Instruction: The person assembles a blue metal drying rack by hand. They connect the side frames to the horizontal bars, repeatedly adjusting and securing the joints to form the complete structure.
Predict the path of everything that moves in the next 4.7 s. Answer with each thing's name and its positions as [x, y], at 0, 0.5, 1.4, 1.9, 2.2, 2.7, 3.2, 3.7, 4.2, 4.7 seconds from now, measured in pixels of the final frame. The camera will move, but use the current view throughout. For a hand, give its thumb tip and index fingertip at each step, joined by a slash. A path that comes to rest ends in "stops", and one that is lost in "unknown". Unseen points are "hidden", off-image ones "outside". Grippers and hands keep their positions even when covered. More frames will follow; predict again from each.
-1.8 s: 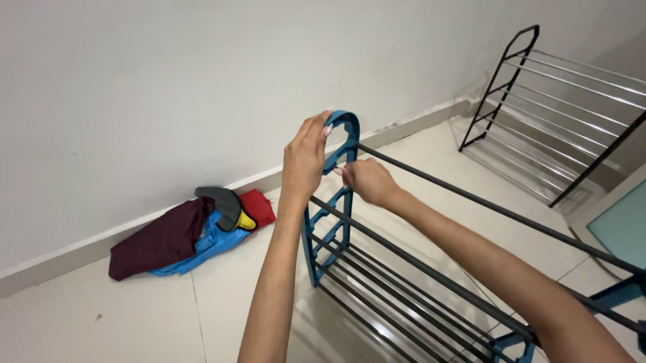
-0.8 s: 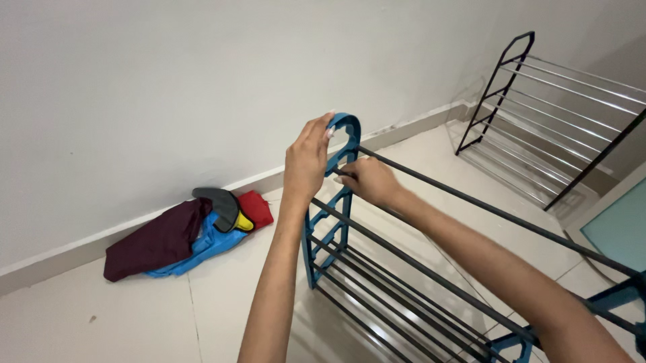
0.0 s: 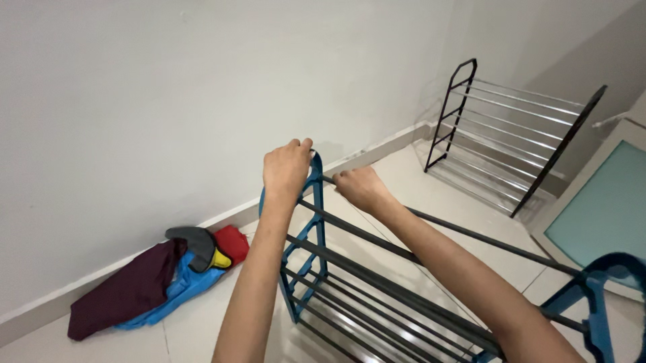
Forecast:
blue rack with dark gray bars: [399, 282] [401, 281] [396, 279] [392, 254] [392, 246] [387, 248] [382, 254] [363, 258] [367, 260] [362, 258]
left hand: [311, 152]/[305, 149] [316, 153]/[308, 152] [309, 154]/[311, 152] [284, 157]/[283, 157] [336, 178]/[332, 163] [364, 206]/[361, 219] [389, 183]/[398, 176] [387, 170]/[386, 172] [402, 173]/[403, 179] [406, 165]/[403, 165]
right hand: [339, 189]/[344, 184] [350, 187]/[353, 185] [344, 182]/[349, 181] [354, 201]/[352, 179] [412, 217]/[415, 197] [435, 206]/[439, 202] [527, 152]/[536, 132] [475, 133]/[475, 124] [471, 130]/[480, 132] [456, 129]/[469, 121]

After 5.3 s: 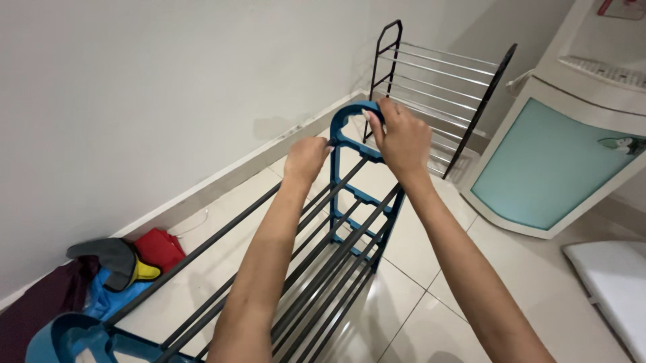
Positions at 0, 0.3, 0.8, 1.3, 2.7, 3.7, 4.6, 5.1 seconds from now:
left hand: [331, 149]/[323, 150] [331, 144]/[327, 150] [327, 148]/[325, 150] [323, 150]/[323, 151] [328, 155]/[324, 149] [324, 152]/[321, 154] [326, 150]/[325, 156] [325, 161]/[320, 153]

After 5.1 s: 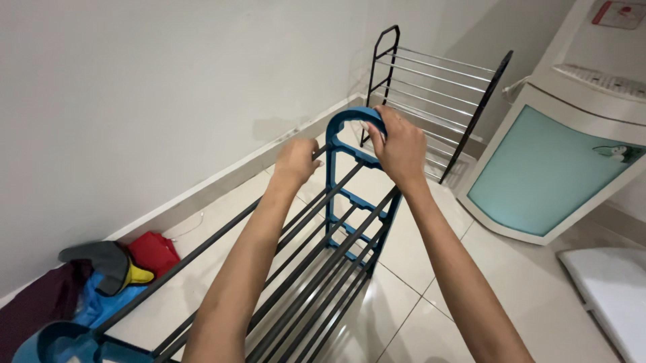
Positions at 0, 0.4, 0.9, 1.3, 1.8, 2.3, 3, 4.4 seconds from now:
blue rack with dark gray bars: [280, 266] [278, 266] [278, 266] [279, 266] [281, 263] [280, 252] stops
left hand: [319, 163]/[315, 154] [313, 161]/[314, 167] [313, 157]/[309, 164] [313, 153]/[313, 156] [314, 152]/[315, 156] [317, 149]/[307, 155] [315, 148]/[318, 148] [351, 170]/[352, 170]
right hand: [366, 124]/[377, 109] [366, 123]/[378, 108] [365, 123]/[378, 108] [367, 124]/[379, 109] [368, 121]/[379, 108] [374, 119]/[380, 121] [374, 122]/[382, 124] [383, 125]/[391, 123]

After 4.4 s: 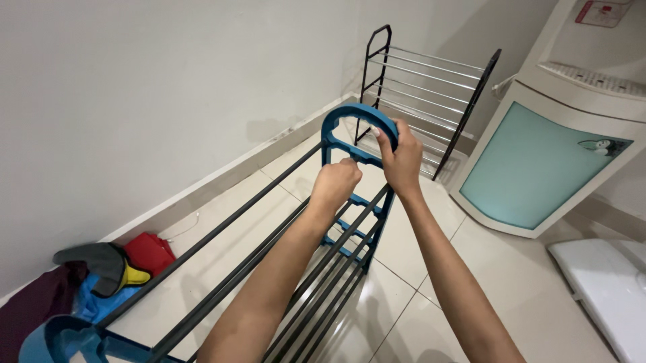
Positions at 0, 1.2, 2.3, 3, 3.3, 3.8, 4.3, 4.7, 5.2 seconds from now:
blue rack with dark gray bars: [275, 260] [268, 259] [276, 256] [274, 259] [273, 256] [276, 242] [260, 247] [242, 243] [249, 224]
left hand: [344, 172]/[345, 172] [386, 185]/[375, 179] [393, 180]/[380, 184] [387, 184]/[380, 185] [376, 184]/[374, 187] [369, 187]/[359, 186] [368, 197]/[352, 198] [337, 204]/[321, 201] [321, 205]/[320, 198]
right hand: [376, 128]/[384, 125] [391, 121]/[375, 131] [393, 182]/[383, 183] [390, 184]/[383, 176] [385, 183]/[375, 179] [381, 187]/[372, 187] [389, 150]/[376, 152] [354, 173]/[348, 180] [399, 161]/[389, 175]

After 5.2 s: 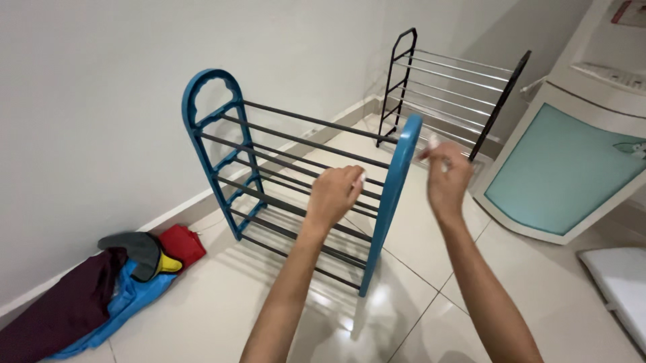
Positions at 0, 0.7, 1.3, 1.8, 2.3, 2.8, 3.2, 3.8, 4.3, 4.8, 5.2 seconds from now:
blue rack with dark gray bars: [298, 192] [300, 183] [309, 179] [300, 180] [313, 188] [319, 186] [312, 198] [317, 216] [323, 210] [320, 196] [316, 197]
left hand: [361, 179]/[360, 174] [380, 172]/[374, 149] [347, 156]/[338, 140] [321, 141]/[315, 148] [273, 143]/[264, 150] [317, 174]/[311, 174] [295, 178]/[289, 191] [271, 184]/[268, 189] [262, 228]/[258, 210] [223, 230]/[218, 218] [224, 221]/[218, 205]
right hand: [434, 144]/[423, 158] [412, 121]/[404, 130] [357, 150]/[361, 156] [351, 158]/[345, 147] [348, 158]/[355, 154] [327, 168]/[342, 161] [311, 181]/[326, 182] [295, 198]/[310, 196] [285, 231]/[282, 217] [252, 222]/[252, 214] [245, 223]/[245, 217]

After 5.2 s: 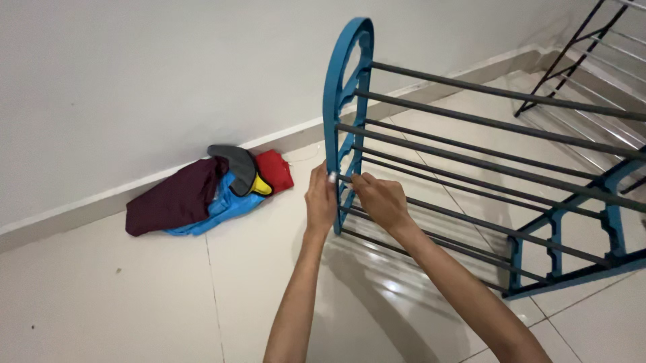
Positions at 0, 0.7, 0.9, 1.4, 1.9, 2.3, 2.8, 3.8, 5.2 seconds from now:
blue rack with dark gray bars: [451, 179] [448, 172] [447, 172] [447, 172] [447, 180] [454, 182] [445, 182] [469, 193] [491, 202]
left hand: [330, 177]/[327, 157] [328, 169]/[330, 158] [327, 167]/[330, 159] [331, 171]/[333, 160] [337, 175]/[325, 163] [423, 217]/[425, 202] [434, 218]/[424, 211] [592, 235]/[599, 225] [630, 228]/[628, 221]
right hand: [353, 186]/[354, 178] [347, 176]/[347, 178] [344, 176]/[344, 177] [345, 178]/[350, 183] [384, 194]/[390, 188] [452, 222]/[455, 210] [470, 224]/[473, 206] [622, 226]/[642, 213] [639, 214]/outside

